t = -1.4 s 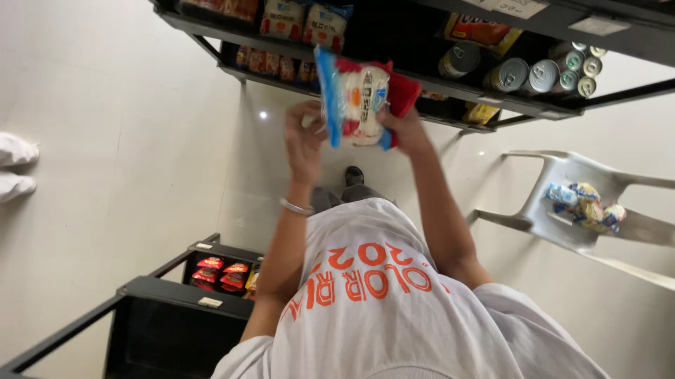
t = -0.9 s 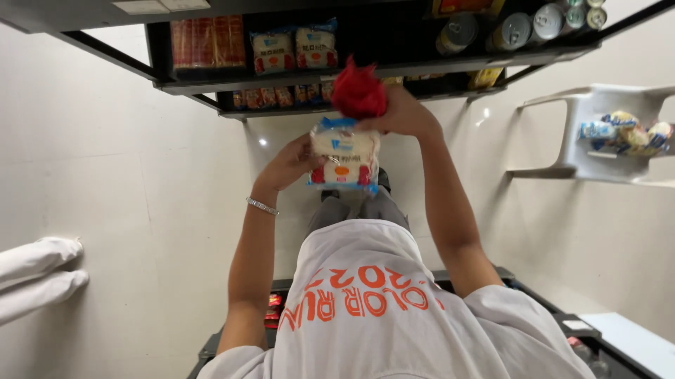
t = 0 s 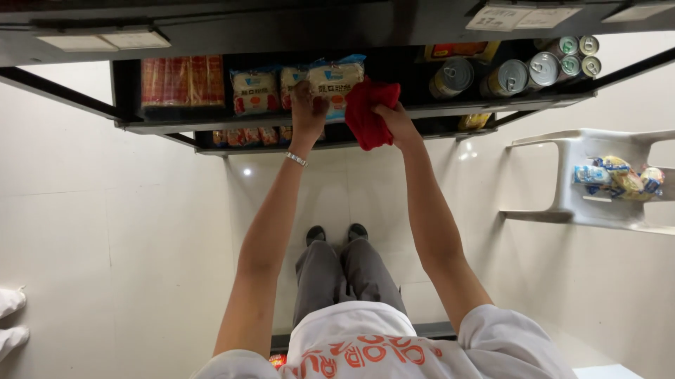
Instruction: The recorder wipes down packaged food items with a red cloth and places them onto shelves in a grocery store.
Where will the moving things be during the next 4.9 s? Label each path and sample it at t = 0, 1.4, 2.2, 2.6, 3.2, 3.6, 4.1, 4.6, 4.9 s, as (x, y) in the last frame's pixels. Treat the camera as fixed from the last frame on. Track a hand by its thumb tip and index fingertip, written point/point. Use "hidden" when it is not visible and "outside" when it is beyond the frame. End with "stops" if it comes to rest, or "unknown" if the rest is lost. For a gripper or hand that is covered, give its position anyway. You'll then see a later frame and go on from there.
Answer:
red cloth: (370, 113) (385, 104) (659, 270) outside outside outside (651, 214) outside outside
white and blue vermicelli packet: (336, 86) (351, 81) (357, 84) stops
noodle bundle in blue-ended wrapper: (628, 182) (628, 182) (628, 182) (628, 182) (628, 182) (628, 182) (616, 180) outside outside
left hand: (324, 94)/(308, 78) (341, 99)/(344, 90) (631, 225)/(634, 234) outside outside (656, 197)/(671, 181) (602, 183)/(619, 169) outside outside
right hand: (369, 106)/(376, 94) (383, 94)/(393, 95) outside outside outside outside (667, 212)/(648, 216) outside outside

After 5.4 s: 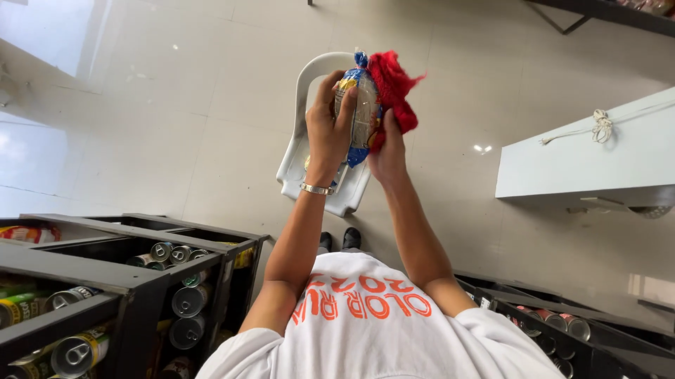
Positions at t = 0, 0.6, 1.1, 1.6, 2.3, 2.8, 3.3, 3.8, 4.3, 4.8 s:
red cloth: (392, 89) (367, 116) (323, 179) (254, 213) outside outside outside outside outside outside
noodle bundle in blue-ended wrapper: (359, 111) (325, 133) (276, 182) (213, 300) outside outside outside outside outside outside
left hand: (356, 89)/(346, 69) (322, 111)/(321, 89) (302, 195)/(278, 150) (206, 283)/(179, 260) outside outside outside outside outside outside
right hand: (390, 107)/(378, 101) (340, 142)/(348, 132) (323, 194)/(316, 181) (264, 229)/(244, 219) outside outside outside outside outside outside

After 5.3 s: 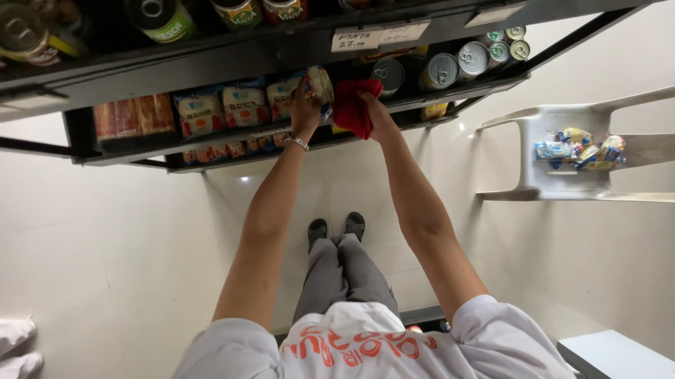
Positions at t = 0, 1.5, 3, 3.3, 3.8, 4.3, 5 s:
red cloth: (354, 106) (533, 237) (636, 164) (602, 176) (639, 180) outside outside
noodle bundle in blue-ended wrapper: (319, 91) (426, 119) stops
noodle bundle in blue-ended wrapper: (575, 137) (575, 137) (575, 137) (560, 141) (617, 141) outside outside
left hand: (318, 96)/(305, 75) (535, 220)/(536, 213) (587, 140)/(594, 126) (557, 146)/(556, 135) (610, 152)/(606, 136) outside outside
right hand: (356, 89)/(359, 95) (541, 237)/(542, 228) (643, 156)/(632, 163) (611, 170)/(600, 175) (643, 179)/(635, 177) outside outside

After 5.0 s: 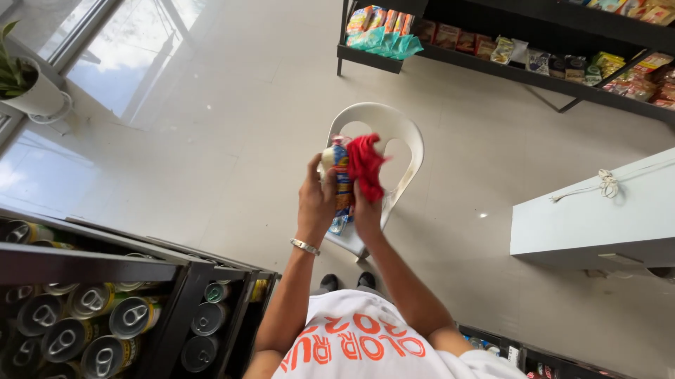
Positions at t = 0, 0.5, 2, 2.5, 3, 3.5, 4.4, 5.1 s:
red cloth: (366, 165) (334, 200) outside outside outside outside outside outside
noodle bundle in blue-ended wrapper: (337, 181) (291, 166) outside outside outside outside outside outside
left hand: (335, 171)/(324, 154) (298, 166)/(286, 152) outside outside outside outside outside outside
right hand: (355, 180)/(360, 177) (332, 212)/(328, 207) outside outside outside outside outside outside

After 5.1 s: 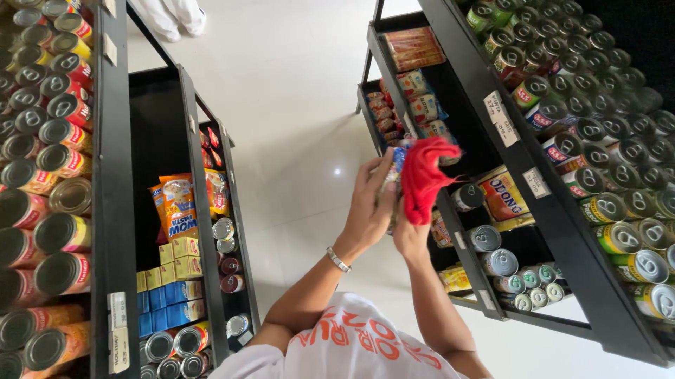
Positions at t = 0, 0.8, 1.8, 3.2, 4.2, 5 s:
red cloth: (424, 177) (319, 183) (311, 157) (327, 175) (333, 149) (339, 117)
noodle bundle in blue-ended wrapper: (395, 179) (307, 144) (298, 176) (301, 150) (304, 145) (329, 153)
left hand: (392, 185)/(392, 151) (287, 181)/(293, 133) (309, 186)/(283, 158) (304, 171)/(283, 140) (323, 165)/(286, 139) (333, 164)/(311, 137)
right hand: (395, 197)/(398, 181) (315, 215)/(314, 176) (310, 185)/(302, 178) (319, 202)/(313, 180) (328, 173)/(325, 163) (326, 146)/(324, 126)

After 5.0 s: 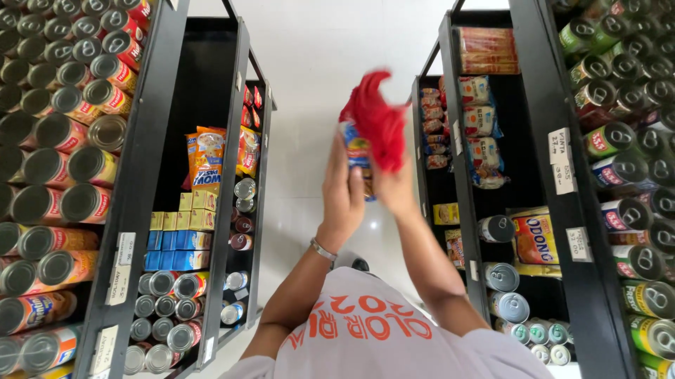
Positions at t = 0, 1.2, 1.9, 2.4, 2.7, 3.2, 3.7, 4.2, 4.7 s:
red cloth: (379, 119) (396, 132) (438, 124) (475, 199) (486, 211) (473, 187) (480, 208) (482, 199) (477, 191)
noodle bundle in blue-ended wrapper: (358, 156) (353, 131) (405, 127) (460, 174) (469, 188) (464, 171) (499, 182) stops
left hand: (358, 168)/(343, 134) (378, 155)/(323, 111) (403, 152)/(403, 109) (439, 197)/(472, 165) (468, 183)/(478, 177) (457, 179)/(462, 173) (508, 181)/(518, 174) (496, 186)/(508, 194) (487, 182)/(501, 188)
right hand: (356, 147)/(361, 124) (392, 157)/(397, 148) (410, 152)/(416, 141) (456, 188)/(463, 190) (470, 197)/(478, 204) (466, 171)/(462, 183) (498, 204)/(497, 212) (505, 193)/(502, 196) (502, 181)/(491, 188)

